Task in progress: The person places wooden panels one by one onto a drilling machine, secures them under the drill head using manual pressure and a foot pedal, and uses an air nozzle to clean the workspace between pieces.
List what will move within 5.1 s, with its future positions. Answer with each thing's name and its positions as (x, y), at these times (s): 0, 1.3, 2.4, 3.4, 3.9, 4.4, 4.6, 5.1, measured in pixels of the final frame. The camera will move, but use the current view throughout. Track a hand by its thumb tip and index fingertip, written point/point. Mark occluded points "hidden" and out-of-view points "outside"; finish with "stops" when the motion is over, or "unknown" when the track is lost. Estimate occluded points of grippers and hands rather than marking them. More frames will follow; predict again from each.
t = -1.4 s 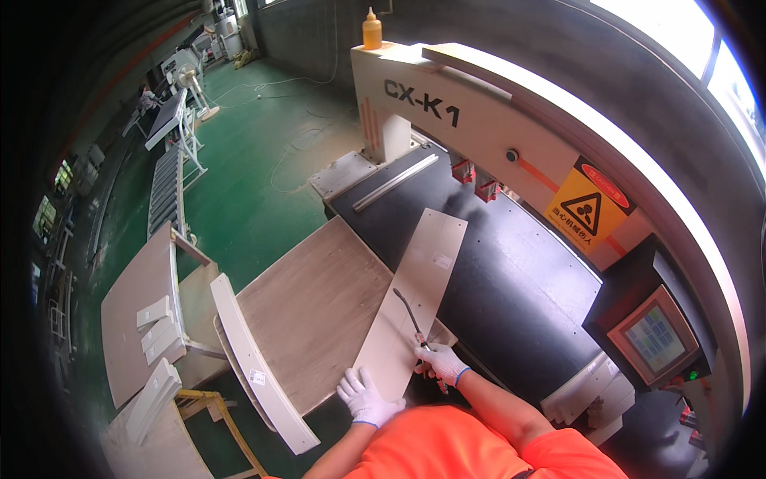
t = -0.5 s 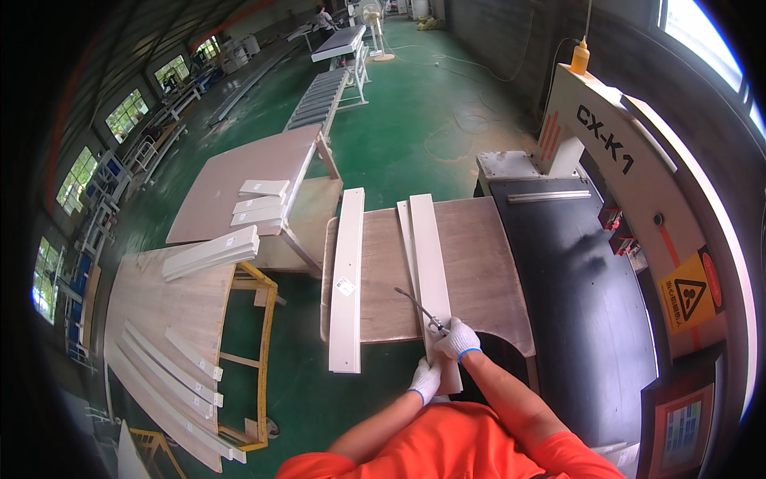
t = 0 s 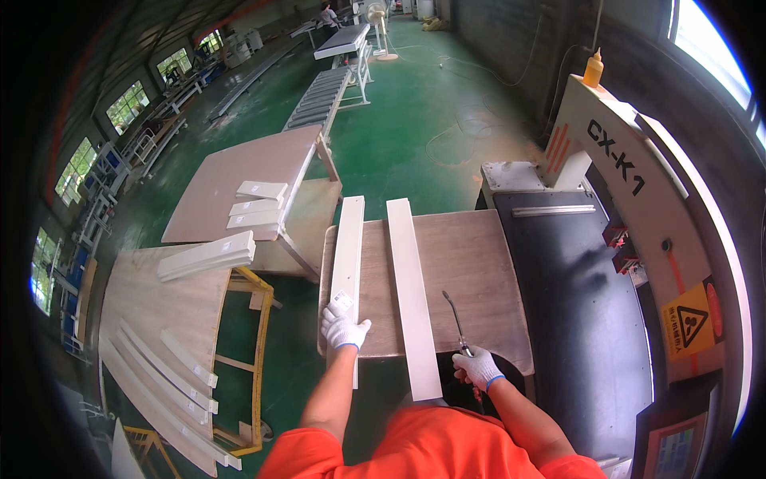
air blow gun with long nozzle: (463, 346) (542, 401) (570, 406) (495, 363) (531, 338) (552, 309) (548, 303) (548, 292)
long narrow pale wooden panel: (345, 287) (539, 283) (554, 305) (537, 292) (545, 286) (546, 269) (544, 263) (541, 255)
long narrow pale wooden panel: hidden (544, 311) (544, 311) (546, 314) (554, 307) (555, 290) (552, 284) (548, 275)
left hand: (365, 323)/(328, 304) (513, 312)/(507, 287) (536, 296)/(544, 296) (510, 313)/(521, 287) (462, 341)/(497, 320) (475, 314)/(505, 304) (473, 303)/(503, 294) (471, 288)/(494, 279)
right hand: (454, 358)/(458, 360) (531, 400)/(527, 402) (557, 404)/(564, 407) (487, 374)/(518, 358) (520, 344)/(541, 333) (536, 313)/(549, 308) (533, 306)/(546, 303) (536, 292)/(544, 294)

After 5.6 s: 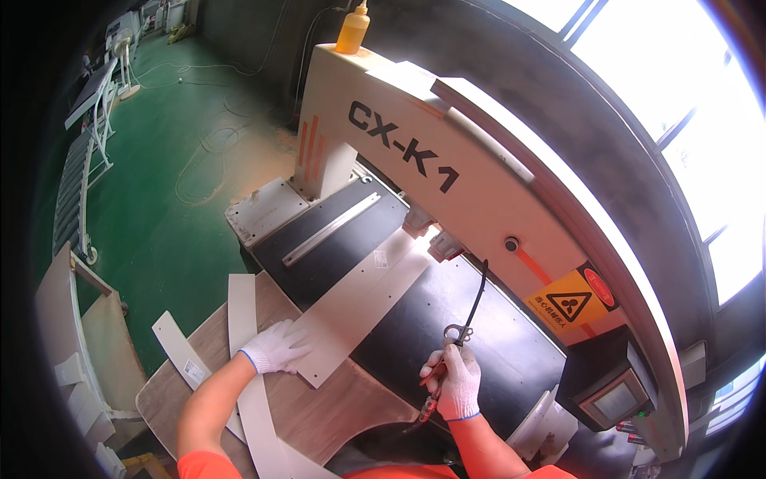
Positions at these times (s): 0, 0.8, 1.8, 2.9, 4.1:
air blow gun with long nozzle: (458, 339) (471, 365) (444, 438) (454, 389) (459, 400)
long narrow pale wooden panel: (206, 386) (206, 386) (241, 424) (197, 417) (197, 417)
long narrow pale wooden panel: (251, 389) (251, 389) (240, 412) (202, 412) (202, 412)
left hand: (295, 373)/(309, 349) (292, 368)/(299, 338) (246, 398)/(204, 403) (315, 377)/(276, 338) (307, 358)/(274, 321)
right hand: (450, 343)/(442, 344) (466, 371)/(457, 372) (445, 455)/(437, 448) (447, 401)/(444, 398) (448, 405)/(444, 413)

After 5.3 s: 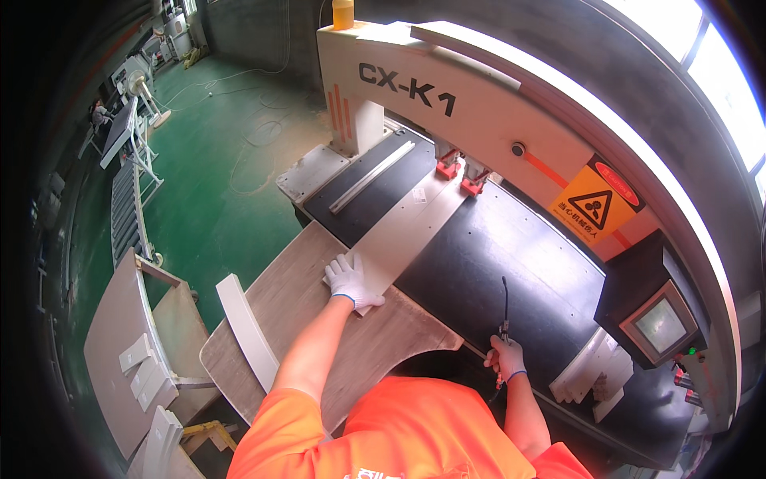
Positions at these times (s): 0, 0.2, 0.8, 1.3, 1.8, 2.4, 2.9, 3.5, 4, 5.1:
air blow gun with long nozzle: (504, 332) (503, 331) (476, 350) (499, 369) (498, 331) (505, 336) (485, 336) (465, 351) (448, 342) (488, 259)
long narrow pale wooden panel: (391, 236) (391, 236) (393, 231) (395, 225) (412, 258) (476, 278) (441, 269) (440, 261) (430, 246) (407, 237)
long narrow pale wooden panel: (407, 248) (407, 248) (408, 244) (412, 239) (423, 279) (450, 279) (417, 263) (417, 256) (409, 237) (388, 224)
left hand: (378, 300)/(352, 254) (378, 300)/(352, 254) (392, 287)/(364, 247) (405, 272)/(380, 231) (390, 320)/(386, 270) (437, 265)/(434, 256) (387, 364)/(397, 328) (397, 368)/(406, 341) (369, 332)/(380, 310) (342, 303)/(351, 288)
right hand: (494, 335)/(495, 346) (492, 336)/(494, 348) (469, 363)/(477, 366) (485, 372)/(489, 379) (490, 337)/(495, 341) (502, 353)/(507, 352) (474, 351)/(478, 353) (455, 363)/(461, 364) (437, 353)/(443, 351) (475, 264)/(470, 275)

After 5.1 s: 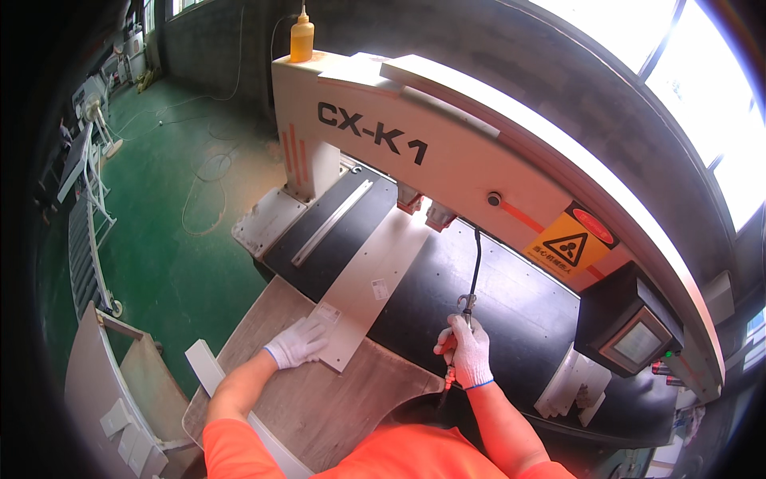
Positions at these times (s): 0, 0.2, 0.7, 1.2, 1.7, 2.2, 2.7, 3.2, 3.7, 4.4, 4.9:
air blow gun with long nozzle: (467, 309) (474, 293) (477, 299) (475, 276) (438, 335) (477, 366) stops
left hand: (318, 360)/(325, 344) (317, 359)/(326, 344) (317, 358)/(326, 343) (316, 358)/(324, 342) (317, 357)/(325, 341) (481, 427)/(505, 411) outside (357, 351)/(326, 306) (352, 349)/(326, 308) stops
right hand: (455, 316)/(450, 325) (462, 296)/(454, 307) (472, 303)/(459, 312) (471, 282)/(454, 293) (436, 347)/(437, 356) (471, 370)/(468, 378) (466, 370)/(463, 381) (467, 369)/(463, 381) (466, 370)/(463, 382) (472, 368)/(468, 381) (467, 373)/(468, 385)

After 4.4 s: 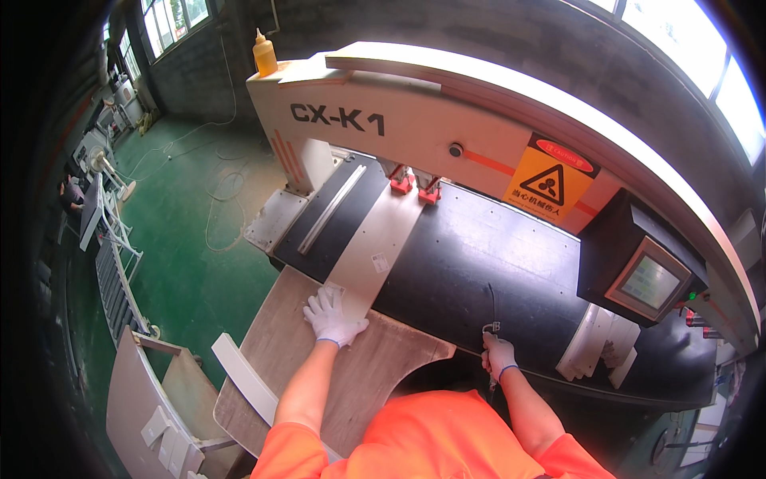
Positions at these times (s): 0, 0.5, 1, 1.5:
right hand: (485, 332)/(483, 346) (479, 337)/(482, 351) (481, 337)/(481, 352) (474, 344)/(480, 352)

